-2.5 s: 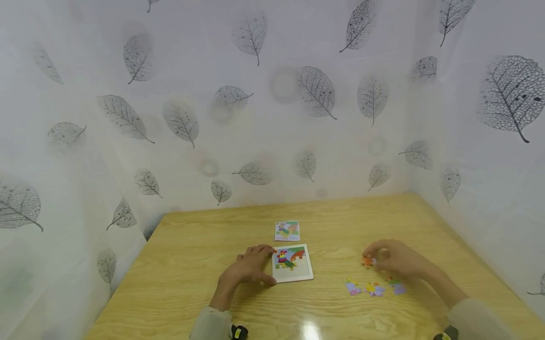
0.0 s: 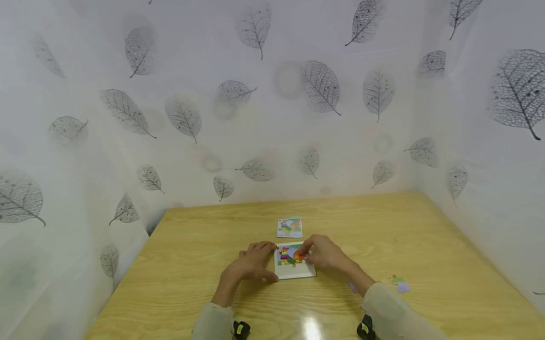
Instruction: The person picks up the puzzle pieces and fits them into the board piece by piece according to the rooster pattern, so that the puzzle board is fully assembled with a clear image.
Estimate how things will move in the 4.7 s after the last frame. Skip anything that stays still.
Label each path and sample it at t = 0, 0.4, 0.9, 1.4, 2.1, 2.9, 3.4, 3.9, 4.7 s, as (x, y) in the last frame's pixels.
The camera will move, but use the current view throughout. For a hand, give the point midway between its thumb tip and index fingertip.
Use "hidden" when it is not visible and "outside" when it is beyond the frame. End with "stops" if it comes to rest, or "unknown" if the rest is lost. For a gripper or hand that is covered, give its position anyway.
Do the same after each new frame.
purple corner puzzle piece: (352, 287) (352, 287) (352, 287) (352, 287) (356, 286) (336, 277) (308, 271) (292, 269) (283, 270)
right hand: (304, 260) (304, 260) (311, 255) (340, 266) (355, 286) (336, 278) (310, 271) (293, 270) (282, 270)

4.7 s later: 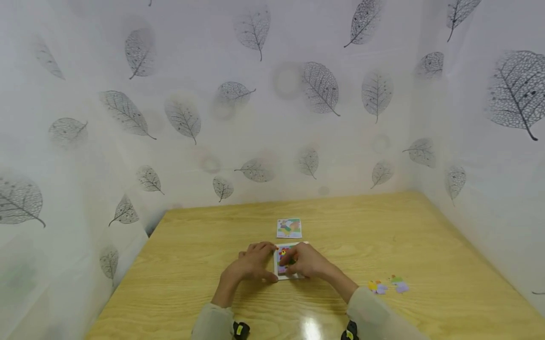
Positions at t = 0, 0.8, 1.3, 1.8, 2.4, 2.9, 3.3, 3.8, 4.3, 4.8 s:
yellow and purple puzzle piece: (377, 287) (377, 287) (377, 287) (377, 287) (377, 287) (378, 287) (376, 287) (366, 284) (343, 271) (314, 265)
right hand: (282, 271) (283, 274) (288, 269) (323, 259) (357, 269) (374, 286) (374, 289) (363, 285) (340, 271) (314, 266)

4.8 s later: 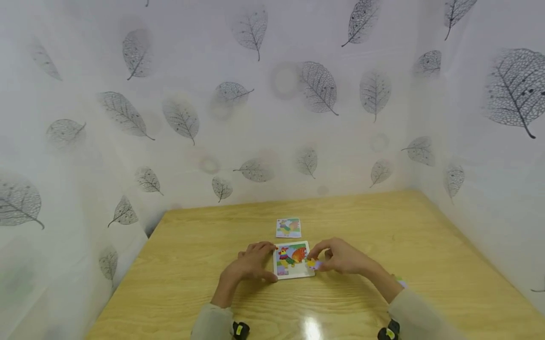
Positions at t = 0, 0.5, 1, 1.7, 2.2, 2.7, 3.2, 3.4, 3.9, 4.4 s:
yellow and purple puzzle piece: (313, 264) (298, 267) (294, 268) stops
right hand: (313, 266) (298, 269) (294, 271) (293, 271) (297, 269) (329, 258) (374, 263) (383, 267) (397, 281) (395, 283)

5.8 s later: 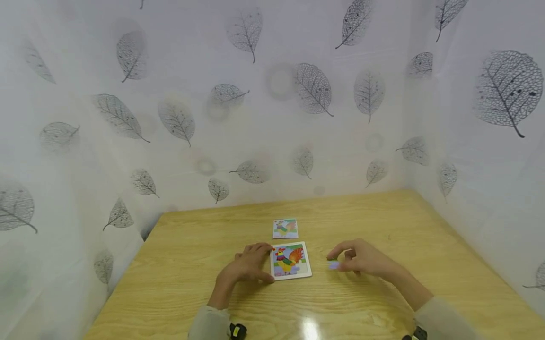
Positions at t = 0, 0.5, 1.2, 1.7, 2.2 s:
green and purple puzzle piece: (334, 264) (307, 266) (300, 268) stops
right hand: (333, 264) (309, 266) (302, 270) stops

